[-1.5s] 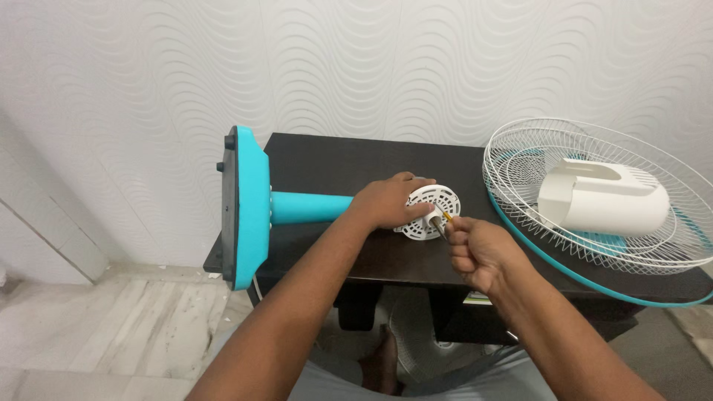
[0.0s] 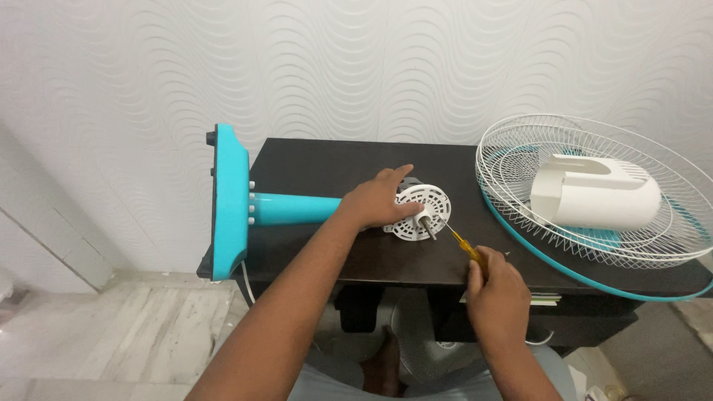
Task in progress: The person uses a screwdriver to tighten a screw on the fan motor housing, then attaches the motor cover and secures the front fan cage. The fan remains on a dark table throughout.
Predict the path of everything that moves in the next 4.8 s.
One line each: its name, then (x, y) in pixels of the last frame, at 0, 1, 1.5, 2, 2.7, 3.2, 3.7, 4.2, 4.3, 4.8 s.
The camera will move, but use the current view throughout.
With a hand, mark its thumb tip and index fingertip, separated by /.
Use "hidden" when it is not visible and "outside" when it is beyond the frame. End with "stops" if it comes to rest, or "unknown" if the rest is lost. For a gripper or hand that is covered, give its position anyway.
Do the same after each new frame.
turquoise table fan body: (292, 208) (289, 210) (289, 205) (287, 208) (288, 225) stops
yellow-handled screwdriver: (466, 246) (469, 233) (465, 226) stops
small metal screw: (507, 253) hidden hidden hidden (428, 219) (425, 219) stops
left hand: (421, 211)/(407, 165) (423, 202)/(408, 174) (416, 181)/(406, 173) (415, 185)/(410, 182) (417, 185)/(407, 183) (420, 187)/(405, 182) stops
right hand: (474, 267)/(481, 253) (474, 229)/(489, 226) (497, 255)/(511, 246) (503, 246)/(508, 251) (428, 226)/(434, 219) (425, 227)/(428, 218) (420, 224)/(426, 218) (419, 229)/(432, 220) (419, 231)/(430, 222) (421, 228)/(427, 225)

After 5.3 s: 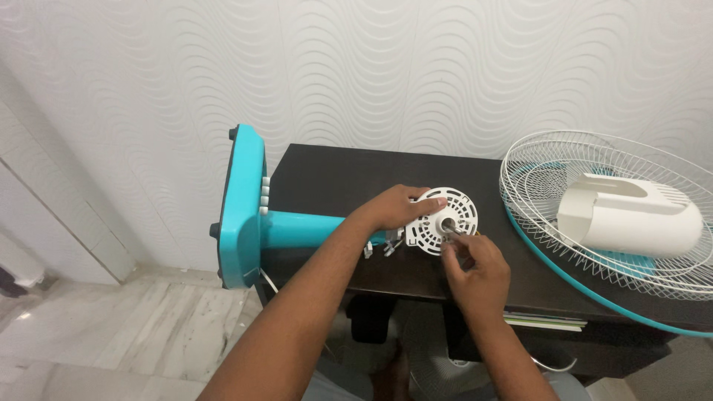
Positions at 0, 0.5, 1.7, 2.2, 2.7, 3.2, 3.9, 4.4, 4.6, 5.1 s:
yellow-handled screwdriver: (494, 248) (494, 248) (494, 248) (494, 248) (494, 248) (494, 248) (493, 258) (475, 272) (471, 272) (465, 270)
right hand: (446, 244)/(455, 238) (444, 242)/(450, 243) (447, 241)/(453, 241) (445, 243)/(450, 240) (444, 242)/(450, 240) (442, 245)/(450, 247) (501, 263)/(505, 254) (483, 275)/(488, 265) (478, 277)/(484, 265) (472, 275)/(478, 264)

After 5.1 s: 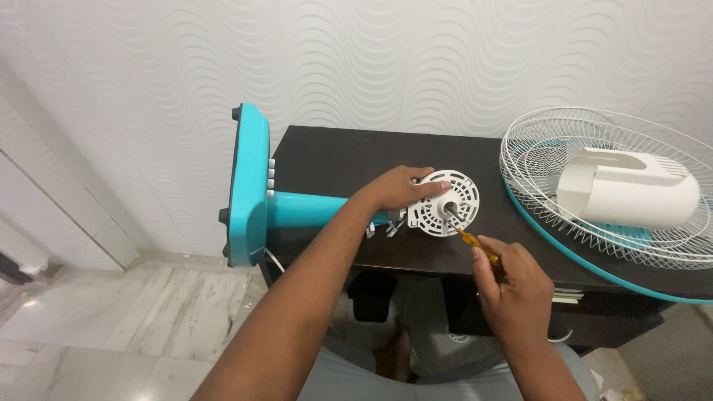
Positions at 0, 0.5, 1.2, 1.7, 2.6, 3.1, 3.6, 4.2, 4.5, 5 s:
yellow-handled screwdriver: (472, 242) (472, 240) (468, 245) (470, 247) (468, 246) (470, 250) (468, 252) (464, 251) (463, 257) (458, 252)
left hand: (450, 189)/(428, 173) (450, 190)/(428, 172) (452, 193)/(432, 172) (453, 193)/(433, 172) (455, 197)/(433, 170) (455, 197)/(432, 171) (454, 205)/(435, 173) (453, 213)/(434, 173) stops
right hand: (476, 252)/(481, 241) (475, 252)/(482, 242) (477, 255)/(482, 243) (471, 255)/(480, 251) (473, 252)/(483, 264) (469, 258)/(486, 260) (466, 261)/(491, 252) (477, 252)/(479, 266) (462, 269)/(479, 260) (460, 267)/(472, 259)

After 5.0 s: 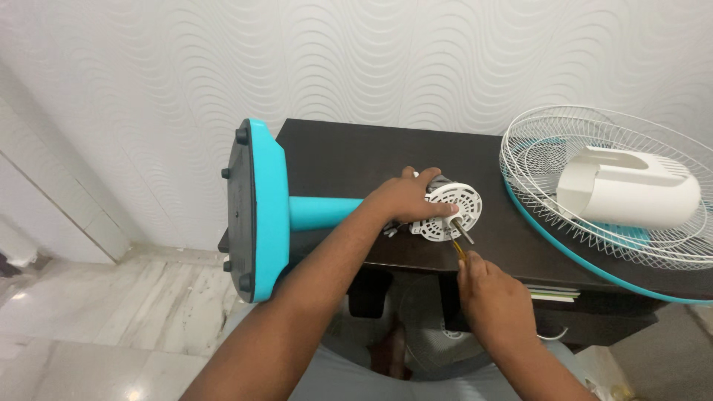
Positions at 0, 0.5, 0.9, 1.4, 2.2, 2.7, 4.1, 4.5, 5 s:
right hand: (461, 266)/(472, 258) (465, 266)/(479, 262) (464, 263)/(475, 262) (474, 251)/(470, 258) (461, 256)/(468, 250) (466, 251)/(464, 257) (464, 248)/(462, 258) (461, 262)/(470, 244) (459, 242)/(461, 252)

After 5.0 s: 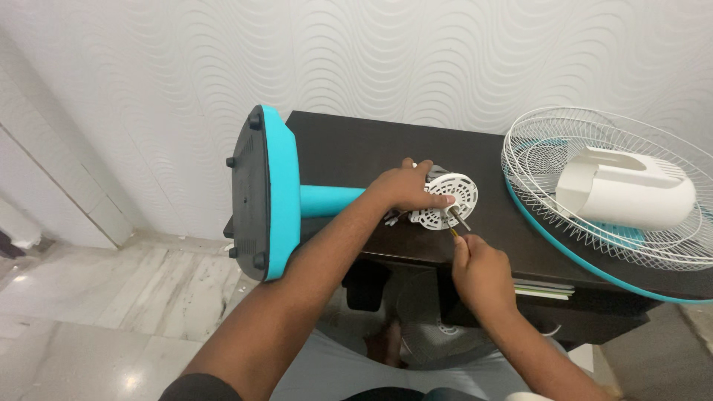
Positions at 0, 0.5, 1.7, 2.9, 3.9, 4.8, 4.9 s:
right hand: (459, 239)/(461, 249) (469, 238)/(468, 248) (461, 238)/(460, 244) (469, 234)/(460, 244) (455, 233)/(457, 239) (454, 238)/(463, 228) (454, 242)/(462, 232)

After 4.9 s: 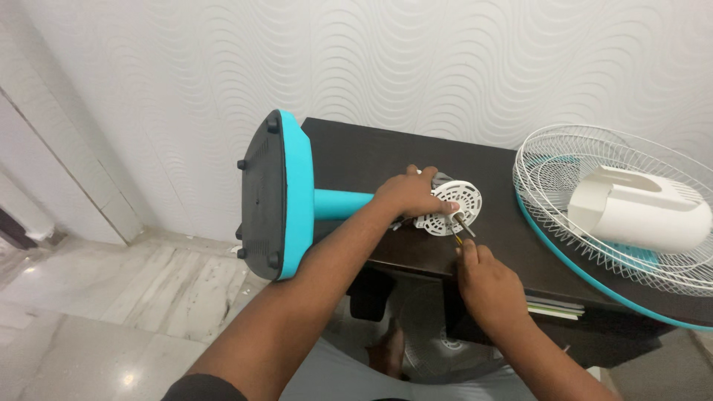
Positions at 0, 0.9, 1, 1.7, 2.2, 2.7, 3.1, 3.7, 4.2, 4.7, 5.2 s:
yellow-handled screwdriver: (458, 241) (465, 242) (471, 249) (460, 241) (462, 244) (461, 243) (462, 243) stops
right hand: (460, 257)/(469, 247) (474, 242)/(460, 246) (469, 246)/(474, 255) (469, 245)/(460, 254) (467, 250)/(466, 253) (462, 253)/(472, 246) (466, 246)/(459, 256) (472, 244)/(463, 249) (463, 251)/(469, 238) stops

